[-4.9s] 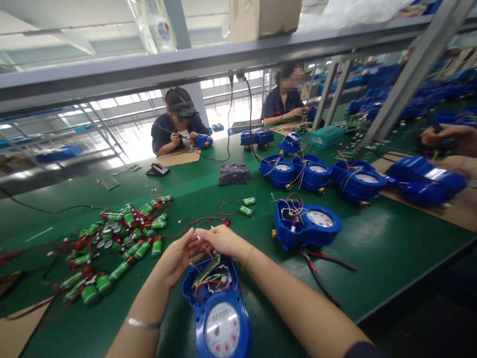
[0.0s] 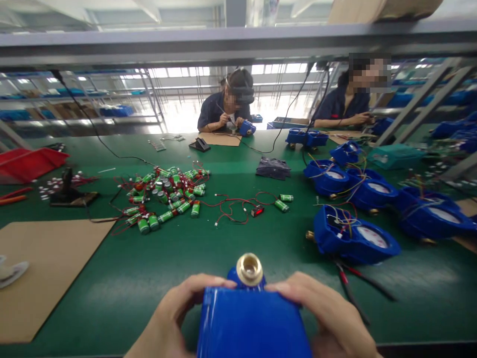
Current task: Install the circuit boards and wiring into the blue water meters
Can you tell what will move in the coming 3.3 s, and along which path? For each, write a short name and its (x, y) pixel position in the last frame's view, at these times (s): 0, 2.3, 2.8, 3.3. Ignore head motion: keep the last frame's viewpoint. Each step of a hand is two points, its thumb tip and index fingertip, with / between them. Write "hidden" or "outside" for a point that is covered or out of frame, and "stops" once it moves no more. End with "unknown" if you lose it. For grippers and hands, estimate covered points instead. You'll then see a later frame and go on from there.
blue water meter: (252, 318) (142, 254) stops
right hand: (270, 348)/(274, 274) (352, 230)/(350, 234) (358, 232)/(357, 236) (353, 233)/(349, 239)

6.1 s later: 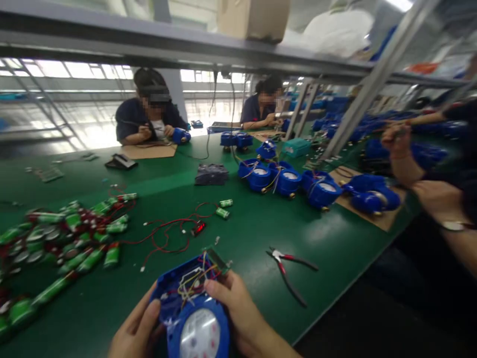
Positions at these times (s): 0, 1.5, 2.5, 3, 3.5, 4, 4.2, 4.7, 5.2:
green circuit board with LCD: (216, 261) (163, 274) (144, 304) (162, 282) (176, 279) (187, 276) stops
left hand: (157, 292)/(159, 284) (151, 321)/(130, 256) (156, 327)/(117, 310) (169, 300)/(147, 265) unknown
right hand: (204, 284)/(200, 267) (175, 271)/(177, 245) (184, 275)/(176, 264) (232, 241)/(237, 234) (222, 260)/(219, 251) (220, 252)/(221, 256) (208, 241)/(212, 251) (189, 244)/(202, 255) (190, 247)/(197, 257)

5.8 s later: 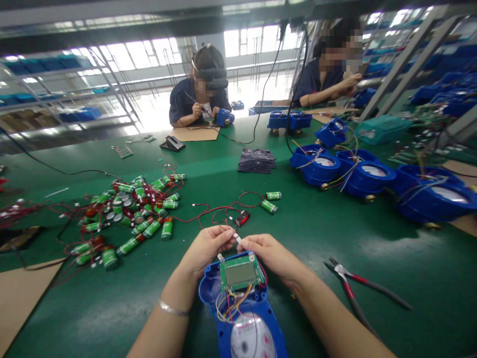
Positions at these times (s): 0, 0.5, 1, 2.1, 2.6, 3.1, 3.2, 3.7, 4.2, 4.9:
blue water meter: (244, 316) (244, 316) (244, 316) hidden hidden (235, 311) (237, 317) (235, 318) (229, 319) (236, 319)
green circuit board with LCD: (240, 272) (240, 272) (240, 272) (234, 265) (235, 264) (236, 264) (237, 261) (239, 260) (242, 254) (242, 253)
right hand: (238, 240)/(237, 254) (236, 242)/(240, 258) (237, 240)/(238, 255) (248, 260)/(245, 265) (243, 268)/(255, 266) (248, 258)/(249, 269) stops

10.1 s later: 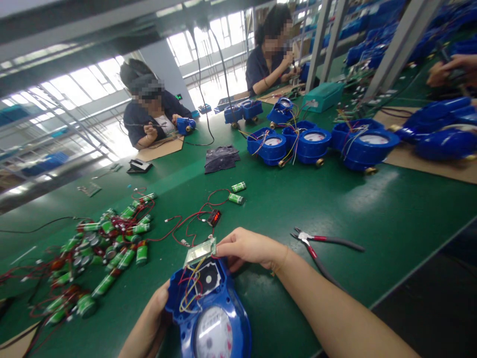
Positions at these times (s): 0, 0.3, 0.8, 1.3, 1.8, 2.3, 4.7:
left hand: (170, 280)/(186, 284) (171, 281)/(185, 283) (171, 281)/(184, 286) (171, 281)/(184, 284) (171, 281)/(185, 282) (172, 282)/(188, 273) unknown
right hand: (209, 254)/(213, 262) (209, 254)/(213, 262) (210, 254)/(213, 262) (210, 255)/(213, 262) (210, 254)/(214, 262) (210, 254)/(214, 262) (217, 249)/(215, 258)

